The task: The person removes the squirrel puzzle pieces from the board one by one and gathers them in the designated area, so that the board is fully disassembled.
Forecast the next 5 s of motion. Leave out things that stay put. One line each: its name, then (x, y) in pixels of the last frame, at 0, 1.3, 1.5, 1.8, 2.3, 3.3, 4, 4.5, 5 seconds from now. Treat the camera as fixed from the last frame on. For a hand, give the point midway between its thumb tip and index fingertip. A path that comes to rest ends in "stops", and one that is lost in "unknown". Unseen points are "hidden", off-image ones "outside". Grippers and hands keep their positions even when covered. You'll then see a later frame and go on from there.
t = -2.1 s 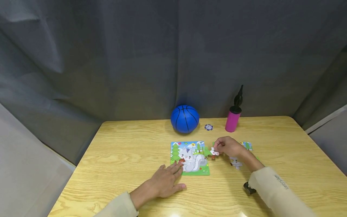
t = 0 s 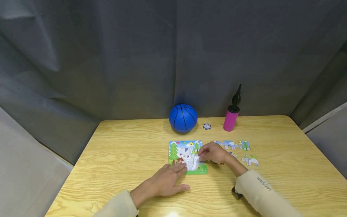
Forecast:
corner puzzle piece with tail and grass: (201, 168) (199, 166) (199, 165) (204, 164) (225, 163) (258, 174) stops
right hand: (203, 155) (202, 155) (203, 154) (208, 153) (228, 152) (257, 163) (252, 158) (222, 152) (199, 155)

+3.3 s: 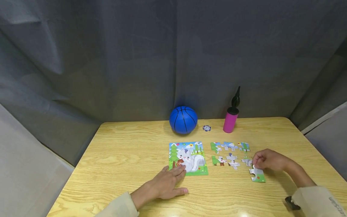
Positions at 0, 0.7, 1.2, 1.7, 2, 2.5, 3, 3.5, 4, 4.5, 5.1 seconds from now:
puzzle piece with white squirrel body: (189, 169) (189, 169) (189, 169) (189, 169) (189, 169) (188, 168) (189, 168) (191, 167) (212, 163) (230, 167) (239, 175)
right hand: (257, 164) (251, 159) (222, 153) (199, 156) (194, 158) (194, 161) (194, 160) (197, 159) (216, 156) (234, 160) (241, 167)

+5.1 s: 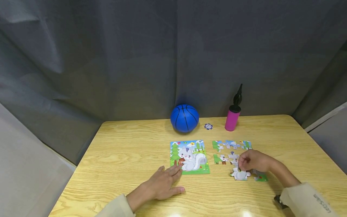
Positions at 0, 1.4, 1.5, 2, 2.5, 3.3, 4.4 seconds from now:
right hand: (244, 167) (206, 157) (201, 157) (188, 157) (184, 159) (184, 159) (186, 157)

